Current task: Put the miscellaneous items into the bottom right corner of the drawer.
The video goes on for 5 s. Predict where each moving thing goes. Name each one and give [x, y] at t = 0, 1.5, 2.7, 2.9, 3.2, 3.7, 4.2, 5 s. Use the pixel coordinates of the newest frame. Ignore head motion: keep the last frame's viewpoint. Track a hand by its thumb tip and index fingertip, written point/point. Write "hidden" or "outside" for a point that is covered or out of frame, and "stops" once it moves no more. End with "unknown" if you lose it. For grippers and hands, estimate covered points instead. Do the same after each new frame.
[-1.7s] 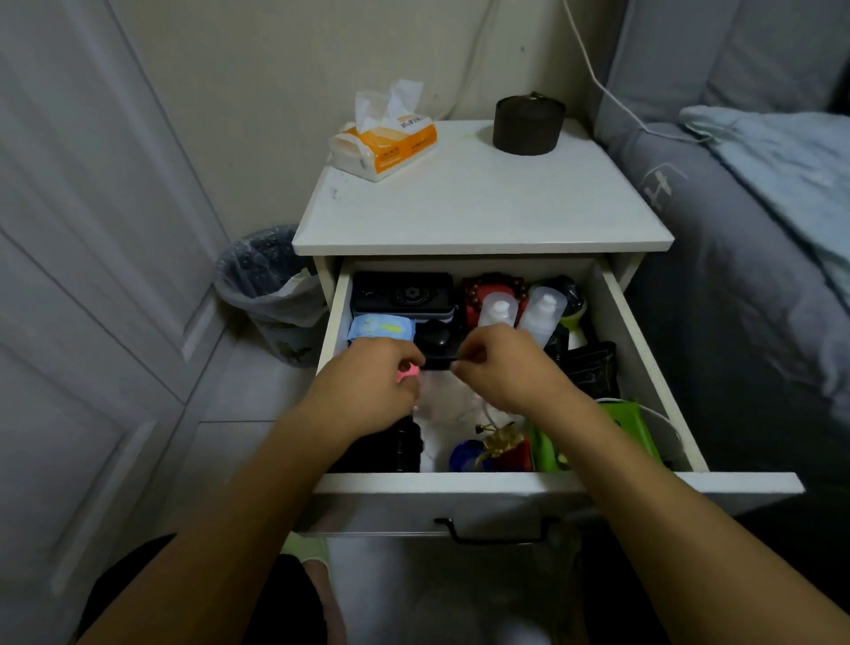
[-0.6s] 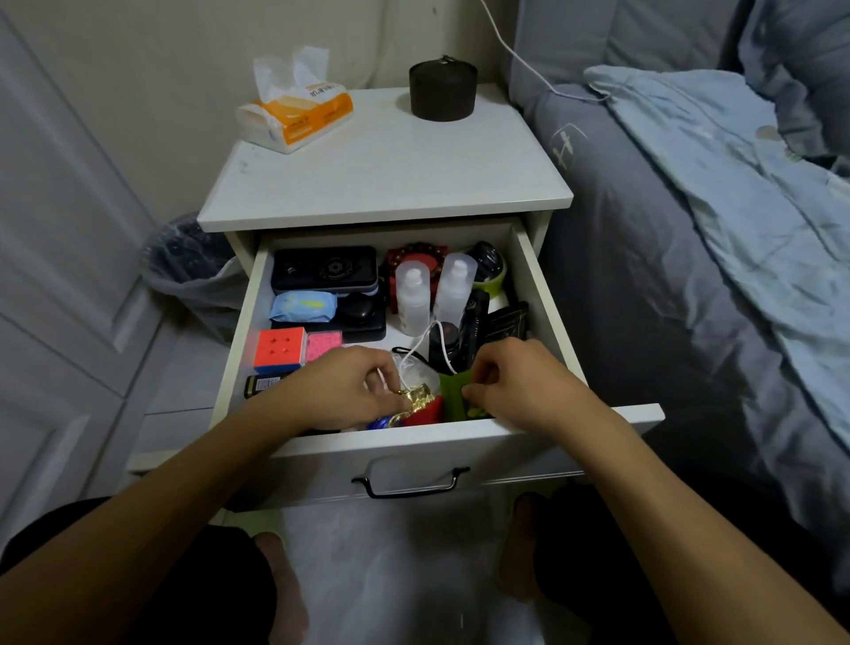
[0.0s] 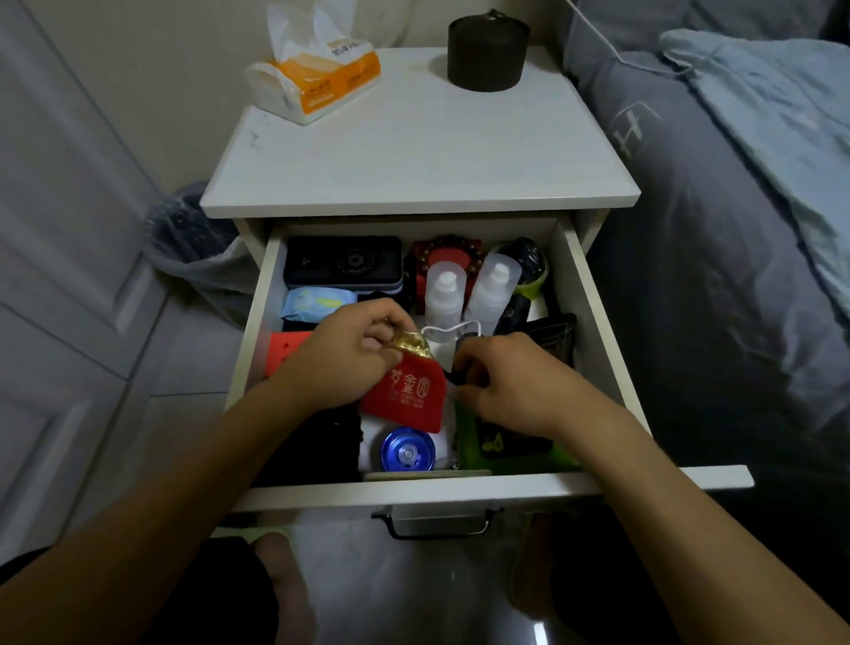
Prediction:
translucent spray bottle: [444, 298] [444, 298] [390, 342] [366, 340] [397, 345] [379, 330] stops
translucent spray bottle: [490, 294] [490, 294] [440, 330] [414, 350] [427, 353] [434, 344] stops
red pouch with gold top: [405, 388] [393, 420] [391, 428] stops
flat black plastic case: [549, 338] [549, 338] [549, 338] [549, 338] [550, 346] [554, 360] [549, 345] [452, 345]
left hand: [398, 353]/[415, 340] [419, 374]/[402, 372] [405, 359]/[405, 323] [384, 361]/[384, 317] [419, 345]/[424, 303] [542, 356]/[588, 334] [525, 375]/[570, 360] [446, 353]/[447, 346]
right hand: [449, 385]/[454, 371] [469, 394]/[473, 392] [431, 349]/[441, 299] [405, 376]/[407, 325] [511, 349]/[500, 317] [607, 386]/[594, 379] [608, 375]/[596, 363] [520, 426]/[533, 373]

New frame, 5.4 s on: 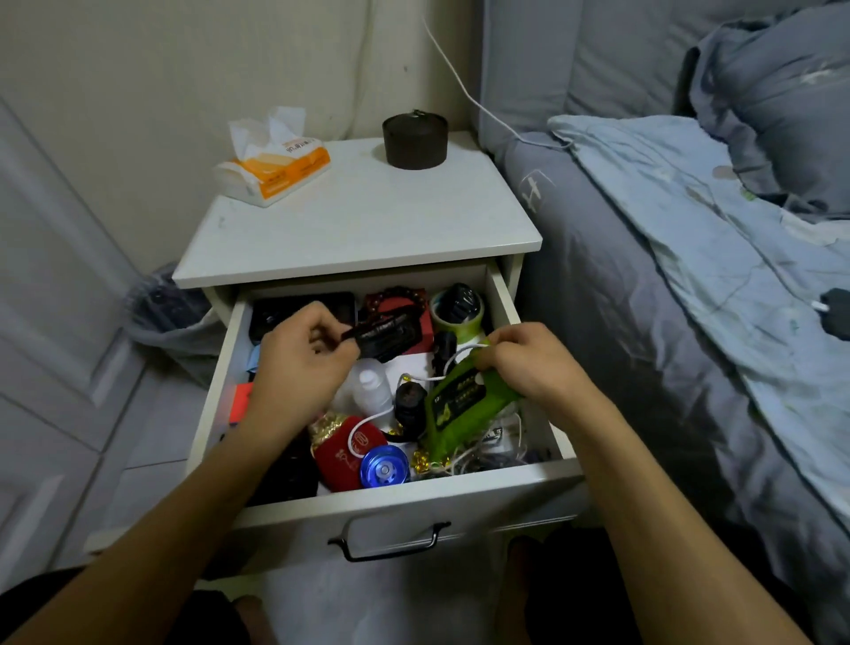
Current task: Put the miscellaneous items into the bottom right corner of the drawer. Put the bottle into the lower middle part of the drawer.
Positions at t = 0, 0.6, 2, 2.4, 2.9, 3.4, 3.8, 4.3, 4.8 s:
green wet wipes pack: [467, 400] [321, 401] [302, 452] stops
flat black plastic case: [386, 332] [304, 341] stops
black flashlight: [444, 352] [444, 352] [444, 352] [444, 352] [431, 345] [434, 362] [358, 368] [345, 429] [359, 431]
white cable: [412, 386] [412, 386] [412, 386] [412, 386] [412, 386] [438, 409] [387, 448] [363, 441] [380, 443]
left hand: [349, 347]/[347, 345] [276, 376]/[269, 393] [442, 437]/[450, 415] [455, 424]/[443, 380] [459, 388]/[445, 387] [448, 337]/[424, 317] [361, 335]/[335, 263] [316, 388]/[299, 369] [418, 372]/[417, 345]
right hand: [479, 360]/[488, 372] [352, 366]/[358, 376] [481, 393]/[473, 383] [462, 421]/[458, 374] [467, 391]/[468, 375] [469, 365]/[460, 356] [443, 369]/[426, 357] [406, 393]/[400, 378] [454, 388]/[442, 372]

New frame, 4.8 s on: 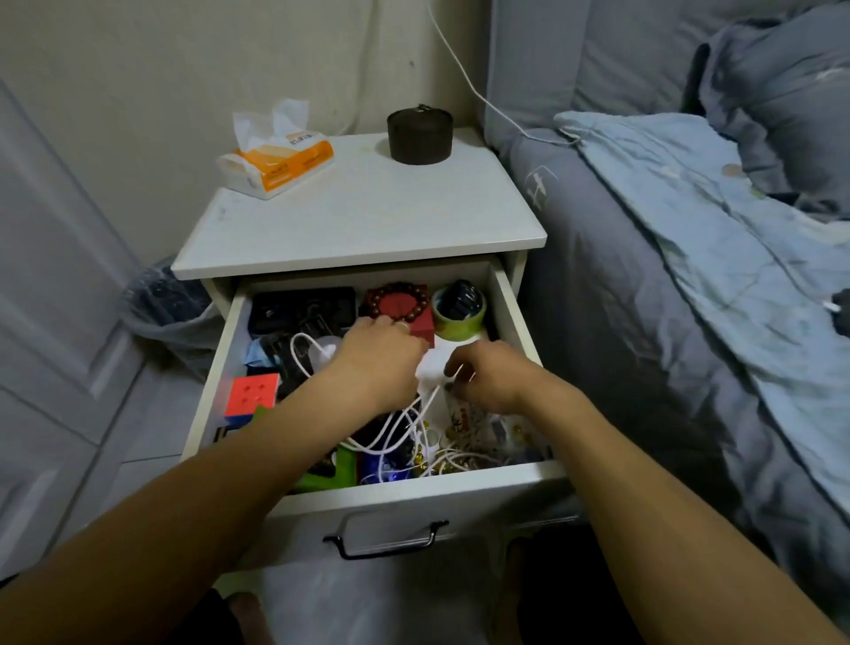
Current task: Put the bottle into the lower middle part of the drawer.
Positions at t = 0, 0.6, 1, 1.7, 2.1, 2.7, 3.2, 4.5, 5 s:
translucent spray bottle: [325, 351] [325, 351] [325, 351] [325, 351] [325, 351] [325, 351] [325, 351] [358, 371] [355, 368]
translucent spray bottle: [368, 386] [367, 403] [372, 411] [368, 412] [402, 399] stops
small dark bottle: [417, 394] [429, 387] [393, 354] [409, 355] [442, 367] [457, 365] [438, 347] [379, 346] [379, 346]
left hand: [420, 369]/[419, 343] [377, 413]/[391, 378] [375, 414]/[401, 386] [369, 417]/[389, 401] [396, 371]/[395, 363] [401, 397]/[414, 392] [376, 384]/[376, 383] [379, 366]/[382, 348] [442, 403]/[447, 387]
right hand: [456, 386]/[444, 370] [424, 391]/[432, 372] [391, 358]/[391, 333] [403, 354]/[412, 331] [437, 362]/[447, 352] [455, 355]/[464, 343] [438, 340]/[441, 330] [428, 352]/[409, 346] [477, 381]/[464, 362]

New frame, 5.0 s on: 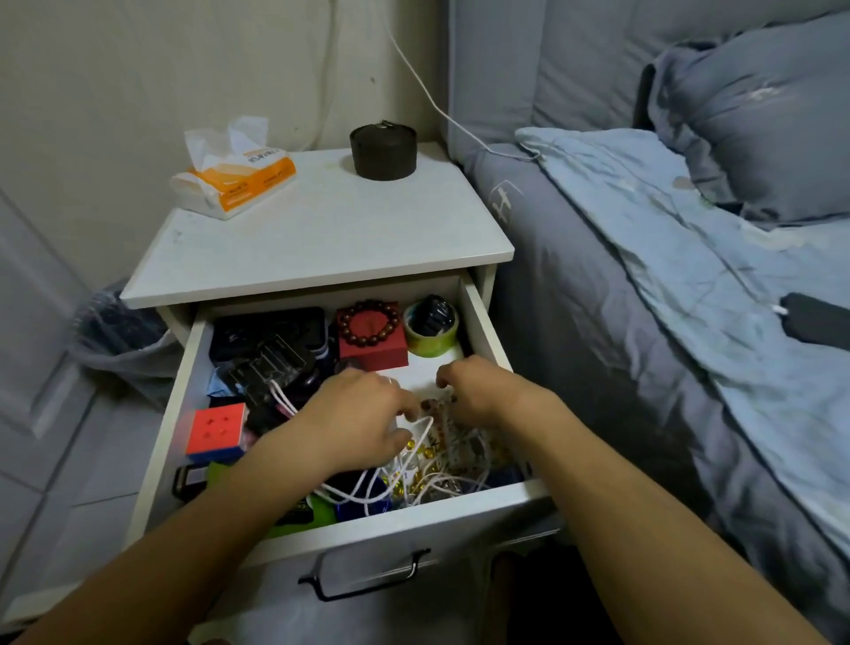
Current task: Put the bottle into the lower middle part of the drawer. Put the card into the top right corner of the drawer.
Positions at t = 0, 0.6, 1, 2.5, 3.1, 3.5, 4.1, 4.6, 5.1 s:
small clear plastic box: [469, 443] [466, 444] [462, 439] [428, 434] [418, 420] stops
card with dark-robed cartoon figure: hidden hidden hidden [403, 350] [393, 345] [394, 340] [373, 338] [375, 323] [378, 322]
pale yellow card with cartoon boy: hidden hidden hidden [354, 543] [346, 544] [363, 516] [435, 336] [387, 336] [400, 326]
left hand: [418, 426]/[423, 408] [411, 427]/[414, 418] [406, 419]/[411, 409] [382, 357]/[368, 368] [367, 354]/[351, 374] [367, 348]/[356, 367] [361, 343]/[369, 341] [348, 327]/[366, 314] [361, 321]/[382, 308]
right hand: [453, 400]/[440, 380] [427, 426]/[433, 395] [429, 389]/[426, 376] [448, 454]/[449, 438] [380, 508]/[388, 511] [389, 474]/[383, 483] [468, 322]/[455, 325] [404, 348]/[424, 383] [415, 332]/[405, 338]

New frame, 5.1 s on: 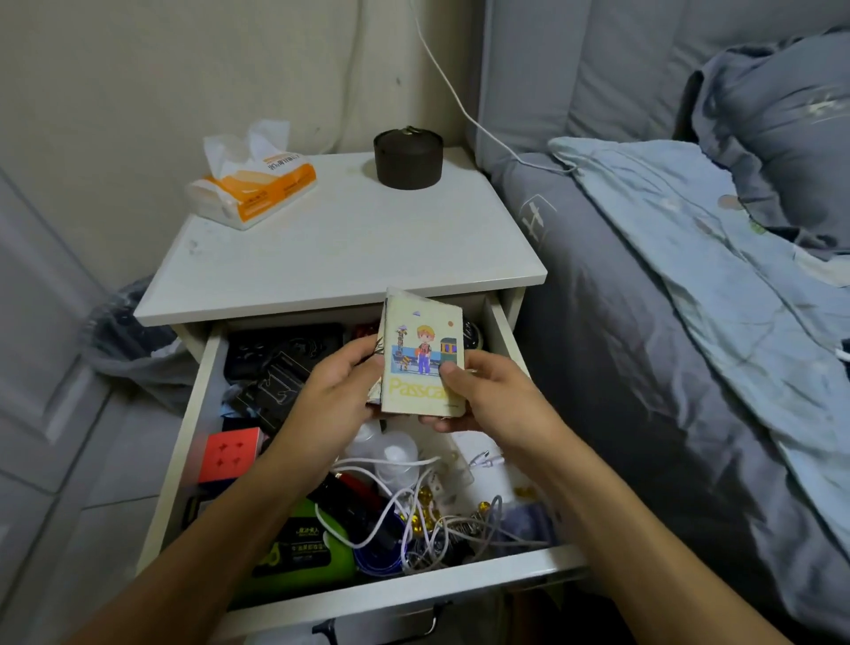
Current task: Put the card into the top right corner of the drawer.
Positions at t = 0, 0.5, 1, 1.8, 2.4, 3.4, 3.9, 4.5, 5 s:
card with dark-robed cartoon figure: [398, 346] [436, 355] hidden hidden hidden hidden hidden hidden hidden
pale yellow card with cartoon boy: [424, 355] [453, 361] [489, 354] [464, 375] [457, 425] [480, 433] [485, 425] [477, 416] [476, 421]
left hand: [383, 352]/[406, 339] [423, 343]/[425, 370] [457, 348]/[458, 353] [453, 358]/[459, 350] [455, 392]/[463, 372] [479, 441]/[450, 418] [477, 462]/[462, 441] [464, 459]/[460, 425] [472, 409]/[460, 402]
right hand: [441, 364]/[429, 369] [475, 364]/[469, 377] [519, 346]/[519, 362] [514, 367]/[522, 368] [500, 383]/[506, 386] [517, 385]/[511, 387] [525, 392]/[514, 391] stops

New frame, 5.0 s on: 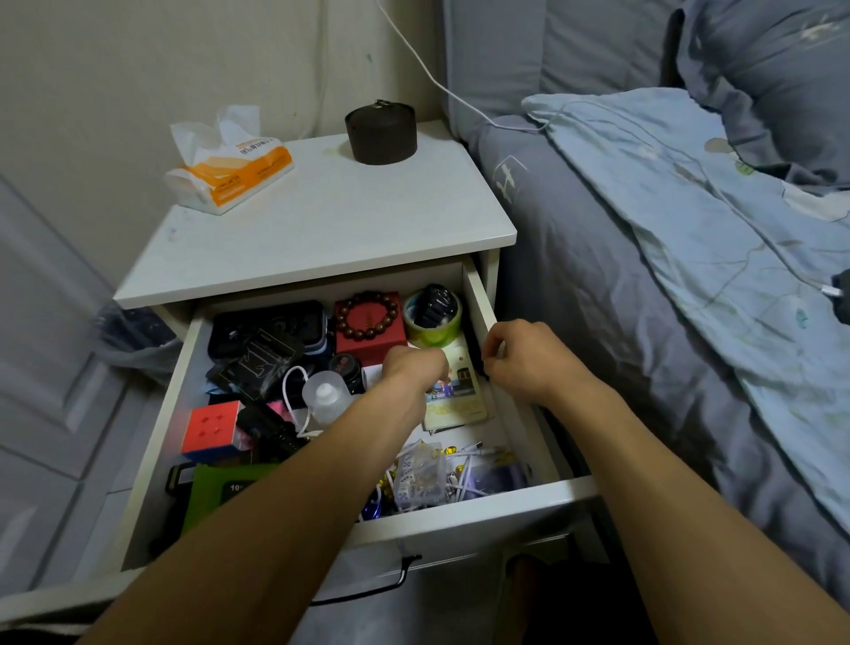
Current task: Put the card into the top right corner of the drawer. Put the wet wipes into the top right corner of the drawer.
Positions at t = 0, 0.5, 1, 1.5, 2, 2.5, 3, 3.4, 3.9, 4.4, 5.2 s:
translucent spray bottle: [327, 395] [327, 395] [327, 395] [327, 395] [327, 395] [326, 404] [326, 412] [308, 394] hidden hidden [307, 406]
green wet wipes pack: [226, 492] [226, 492] [226, 492] [226, 492] [226, 492] [226, 492] [226, 492] [226, 492] [108, 539] outside [265, 339]
left hand: [445, 375]/[436, 370] [458, 390]/[425, 357] [469, 415]/[439, 378] [455, 417]/[438, 374] [452, 412]/[438, 370] [431, 399]/[434, 362] [360, 433]/[365, 364] [317, 415]/[330, 355] [261, 486]/[245, 468] [208, 398]/[201, 365] [293, 356]/[291, 339]
right hand: [491, 357]/[482, 358] [488, 359]/[481, 357] [486, 362]/[480, 357] [486, 362]/[481, 361] [482, 363]/[480, 358] [467, 378]/[460, 374] [417, 421]/[406, 399] [350, 436]/[351, 388] [274, 405]/[268, 397] [224, 435]/[228, 420] [374, 316]/[379, 311]

